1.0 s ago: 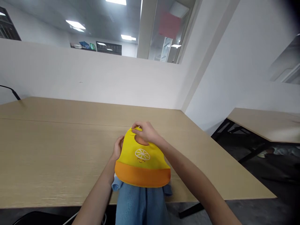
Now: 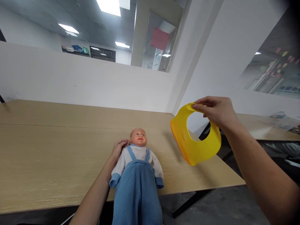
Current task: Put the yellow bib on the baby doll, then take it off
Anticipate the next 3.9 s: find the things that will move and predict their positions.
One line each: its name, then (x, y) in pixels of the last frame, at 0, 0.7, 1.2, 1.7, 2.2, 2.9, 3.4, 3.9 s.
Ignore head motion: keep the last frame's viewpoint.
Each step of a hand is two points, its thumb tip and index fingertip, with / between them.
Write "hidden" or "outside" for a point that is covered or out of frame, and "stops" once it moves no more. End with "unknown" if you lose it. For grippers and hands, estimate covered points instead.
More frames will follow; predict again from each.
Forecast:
yellow bib with orange pocket: (193, 142) (180, 155) (179, 158) stops
left hand: (128, 141)/(128, 141) (127, 142)/(128, 142) (127, 142)/(128, 142) (127, 142)/(128, 142) (127, 144)/(128, 143) (115, 181)/(117, 169) (113, 179)/(113, 173) (112, 180)/(114, 176)
right hand: (190, 105)/(194, 105) (183, 128)/(185, 128) (189, 140)/(188, 140) (190, 146)/(189, 146) stops

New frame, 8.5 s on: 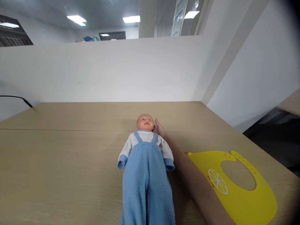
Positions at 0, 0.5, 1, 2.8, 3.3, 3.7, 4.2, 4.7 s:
baby doll in blue overalls: (146, 159) (145, 154) (145, 154) (143, 154) (140, 158) (137, 163) (129, 175) (132, 204)
left hand: (137, 160)/(138, 157) (148, 131)/(144, 128) (153, 117)/(150, 116) unknown
right hand: (156, 119)/(145, 123) (154, 117)/(145, 120) (153, 117)/(145, 118) (149, 117)/(147, 124) (158, 129)/(157, 133) (165, 163)/(165, 158) (157, 187)/(157, 171) (157, 188)/(157, 172)

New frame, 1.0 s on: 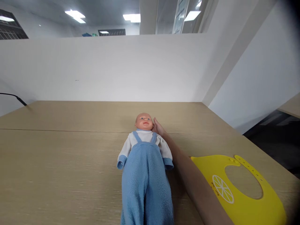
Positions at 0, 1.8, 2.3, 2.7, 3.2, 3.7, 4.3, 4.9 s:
baby doll in blue overalls: (145, 159) (143, 159) (140, 165) (137, 174) (129, 195) outside hidden hidden
right hand: (154, 118)/(145, 119) (150, 118)/(147, 125) (159, 131)/(157, 136) (167, 170)/(167, 164) (159, 198)/(159, 179) (159, 199)/(159, 181) (165, 199)/(161, 182) (260, 216)/(250, 201)

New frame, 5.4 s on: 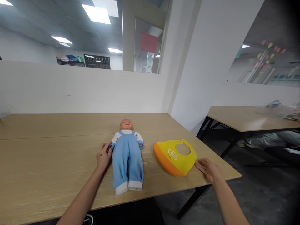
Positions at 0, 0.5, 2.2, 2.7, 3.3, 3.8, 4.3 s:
yellow bib with orange pocket: (174, 157) (174, 157) (127, 140) (127, 139) stops
left hand: (111, 147)/(112, 143) (110, 148)/(111, 146) (115, 129)/(115, 129) (119, 128)/(118, 129) (118, 127)/(119, 128) (121, 128)/(122, 128) (120, 128)/(122, 129)
right hand: (201, 160)/(203, 159) (189, 153)/(189, 152) (137, 117)/(137, 117) (135, 123)/(134, 124) (134, 127)/(134, 128) (134, 128)/(133, 129) (131, 129)/(129, 127)

